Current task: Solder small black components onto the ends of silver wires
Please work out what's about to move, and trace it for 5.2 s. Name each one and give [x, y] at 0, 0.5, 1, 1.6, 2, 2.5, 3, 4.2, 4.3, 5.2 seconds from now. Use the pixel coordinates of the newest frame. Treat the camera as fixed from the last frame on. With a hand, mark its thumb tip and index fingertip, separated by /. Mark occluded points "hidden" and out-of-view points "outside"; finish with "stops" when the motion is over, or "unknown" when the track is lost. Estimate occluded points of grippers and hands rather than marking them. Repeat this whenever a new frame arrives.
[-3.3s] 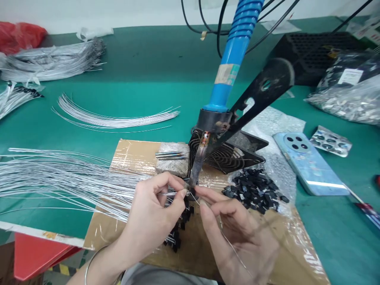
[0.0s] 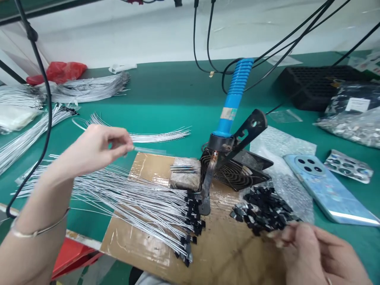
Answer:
thin solder wire: hidden [242, 257] [237, 258] [237, 262] [239, 258] [242, 253] [247, 253] [245, 250] [243, 251] [246, 255]
pair of silver wires: [129, 148] [155, 214] [163, 219] [184, 232] [181, 222] [183, 223] [185, 227] [183, 220] [183, 220] [185, 224]
left hand: [134, 147]/[131, 153] [159, 213]/[153, 219] [168, 216]/[164, 224] [199, 234]/[200, 247] [196, 221]/[193, 232] [200, 222]/[196, 235] [199, 224]/[195, 238] [196, 218]/[195, 231] [196, 218]/[194, 230] [196, 222]/[199, 237]
right hand: [290, 219]/[290, 229] [215, 236]/[213, 247] [205, 230]/[211, 250] [215, 237]/[210, 248] [239, 226]/[216, 226] [207, 228]/[201, 226] [210, 229]/[204, 233] [214, 224]/[203, 220] [211, 226]/[203, 223] [209, 229]/[203, 231]

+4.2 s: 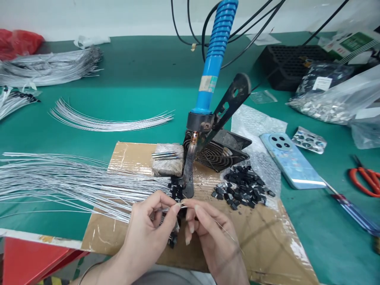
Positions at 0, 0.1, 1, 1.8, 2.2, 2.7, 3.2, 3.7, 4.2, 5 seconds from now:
thin solder wire: [222, 228] [221, 228] [223, 232] [226, 230] [220, 231] [253, 240] [252, 248] [259, 247] [261, 245] [238, 236]
small black component: hidden hidden hidden hidden hidden [219, 197] [219, 197] [220, 205] [222, 234] hidden
small black component: hidden hidden hidden hidden hidden hidden hidden hidden [229, 199] [211, 211]
right hand: [195, 208]/[185, 206] [192, 210]/[184, 208] [190, 213]/[185, 216] [191, 212]/[186, 217] [192, 212]/[185, 212] [224, 200]/[223, 198] [223, 203]/[222, 201] [218, 203]/[222, 204] [231, 209]/[228, 207] [212, 214]/[210, 213]

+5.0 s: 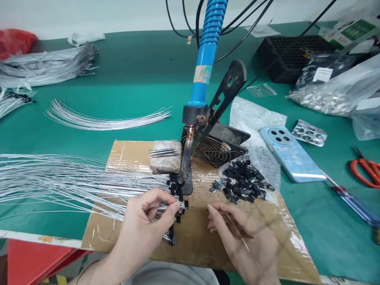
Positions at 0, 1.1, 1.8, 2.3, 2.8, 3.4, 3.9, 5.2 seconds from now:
thin solder wire: [237, 231] [216, 228] [209, 208] [216, 225] [220, 221] stops
pair of silver wires: [162, 207] [165, 208] [163, 202] [165, 194] [163, 187] stops
small black component: [210, 207] [184, 206] [182, 201] [183, 192] [183, 183] stops
left hand: [175, 203]/[176, 211] [179, 204]/[181, 213] [177, 198]/[179, 206] [175, 192]/[177, 199] [175, 183]/[177, 188] [175, 183]/[178, 188] [175, 182]/[178, 187] [174, 184]/[177, 190]
right hand: [211, 210]/[209, 209] [188, 201]/[185, 204] [216, 204]/[205, 186] [201, 206]/[205, 222] [199, 196]/[204, 209] [199, 194]/[206, 209] [200, 193]/[205, 208] [198, 194]/[203, 208]

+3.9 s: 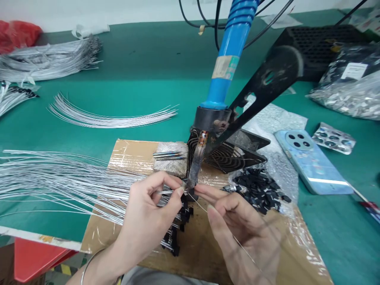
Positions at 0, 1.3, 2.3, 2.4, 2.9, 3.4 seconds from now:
right hand: [209, 204]/[215, 222] [206, 205]/[211, 222] [203, 205]/[209, 222] [204, 205]/[209, 222] [203, 206]/[209, 221] [200, 209]/[205, 220]

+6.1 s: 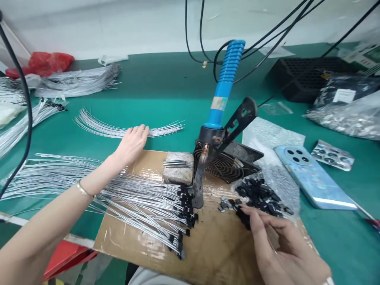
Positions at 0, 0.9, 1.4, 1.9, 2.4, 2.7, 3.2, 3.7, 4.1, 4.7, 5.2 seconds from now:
thin solder wire: [274, 249] [273, 246] [275, 248] [247, 249] [217, 250] [219, 251] [233, 262] [230, 258] [231, 256] [232, 252] [232, 251]
pair of silver wires: hidden [134, 138] [125, 126] [125, 201] [133, 210] [135, 211] [172, 227] [172, 227] [173, 224] [174, 221] [176, 223]
left hand: [145, 139]/[150, 134] [145, 139]/[145, 141] [136, 122]/[136, 127] [124, 200]/[117, 208] [138, 209]/[133, 219] [141, 215]/[137, 221] [186, 229]/[186, 244] [188, 227]/[187, 242] [192, 225]/[192, 236] [190, 221]/[188, 232] [188, 222]/[186, 235]
right hand: [251, 214]/[254, 219] [250, 213]/[253, 218] [252, 212]/[257, 217] [216, 240]/[210, 244] [194, 232]/[202, 252] [195, 235]/[203, 256] [206, 229]/[199, 245] [198, 230]/[201, 249] [226, 224]/[203, 227] [201, 226]/[193, 223] [200, 228]/[195, 230]

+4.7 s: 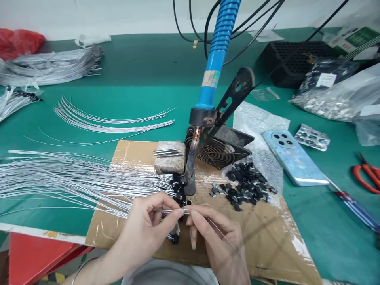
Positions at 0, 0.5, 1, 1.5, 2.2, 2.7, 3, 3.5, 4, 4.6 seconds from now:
thin solder wire: [222, 234] [222, 233] [224, 229] [224, 231] [223, 230] [223, 229] [226, 226] [227, 229] [230, 227] [226, 231]
right hand: [193, 212]/[185, 210] [192, 214]/[187, 217] [194, 214]/[189, 220] [194, 211]/[188, 217] [191, 210]/[188, 211] [192, 210]/[188, 214] [194, 211]/[190, 217] [194, 213]/[188, 216] [194, 213]/[193, 223] [196, 211]/[190, 214]

